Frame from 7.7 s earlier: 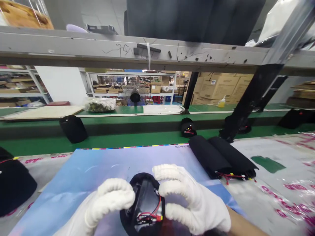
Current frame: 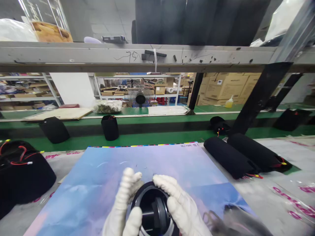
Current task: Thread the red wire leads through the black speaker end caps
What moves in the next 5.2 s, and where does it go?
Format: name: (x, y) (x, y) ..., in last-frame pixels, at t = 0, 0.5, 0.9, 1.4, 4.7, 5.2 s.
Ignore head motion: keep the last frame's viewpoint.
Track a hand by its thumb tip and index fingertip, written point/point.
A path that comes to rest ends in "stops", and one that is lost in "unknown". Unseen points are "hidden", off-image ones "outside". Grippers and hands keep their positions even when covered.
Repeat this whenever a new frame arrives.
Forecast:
black fabric-covered speaker with red wires: (150, 211) (157, 214) (158, 214) (153, 207) (131, 196) (153, 191)
left hand: (133, 201)/(132, 171) (140, 206)/(144, 180) (129, 202)/(131, 174) (143, 224)/(129, 171) unknown
right hand: (166, 202)/(158, 179) (177, 197)/(158, 179) (177, 190)/(167, 173) (166, 193)/(159, 171) (147, 170)/(133, 165) (148, 212)/(163, 200)

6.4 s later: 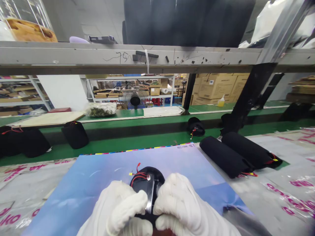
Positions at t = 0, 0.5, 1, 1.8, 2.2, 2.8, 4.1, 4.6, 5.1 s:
black fabric-covered speaker with red wires: (147, 193) (146, 195) (148, 194) (149, 201) (150, 199) (155, 202) (148, 200) (147, 200) (147, 206)
right hand: (151, 222)/(150, 212) (165, 207)/(157, 183) (152, 221)/(145, 204) (172, 220)/(163, 186) (163, 175)/(158, 171) (159, 188)/(154, 164) (177, 215)/(175, 212) (157, 223)/(160, 218) (156, 200)/(153, 202)

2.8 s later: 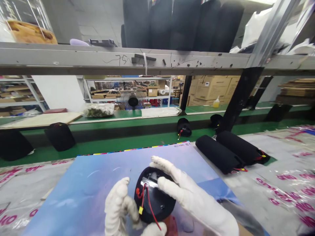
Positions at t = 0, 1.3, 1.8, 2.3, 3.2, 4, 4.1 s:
black fabric-covered speaker with red wires: (155, 195) (148, 193) (147, 193) (147, 197) (146, 195) (136, 131) (136, 130)
left hand: (158, 213)/(122, 180) (147, 207)/(154, 208) (144, 213)/(138, 210) (131, 192)/(129, 209) (129, 210)/(131, 172) (119, 168)/(120, 164) (118, 168)/(120, 164)
right hand: (158, 182)/(153, 161) (174, 204)/(173, 201) (156, 213)/(159, 208) (155, 192)/(153, 194) (150, 218)/(151, 204) (132, 126)/(137, 119) (134, 124)/(137, 120)

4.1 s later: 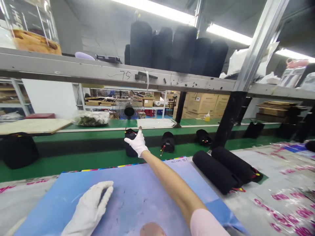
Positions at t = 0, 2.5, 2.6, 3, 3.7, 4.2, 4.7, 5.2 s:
black fabric-covered speaker with red wires: (131, 142) (116, 151) stops
black fabric-covered speaker with red wires: (215, 172) outside outside outside outside outside outside outside
left hand: (109, 189)/(111, 184) outside/(135, 209) unknown
right hand: (129, 137)/(132, 132) (168, 223)/(147, 204) outside/(156, 206) outside/(149, 208) (161, 220)/(146, 202) (159, 208)/(141, 206) outside/(167, 190) outside/(183, 220)

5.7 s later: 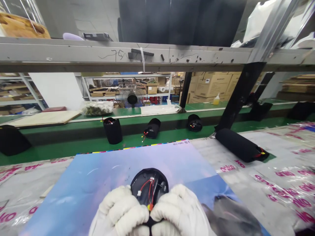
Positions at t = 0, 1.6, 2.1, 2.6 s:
black fabric-covered speaker with red wires: (149, 199) (148, 205) (145, 202) (146, 208)
right hand: (148, 221)/(154, 215) (167, 222)/(159, 209) (167, 229)/(162, 212) (166, 213)/(164, 222)

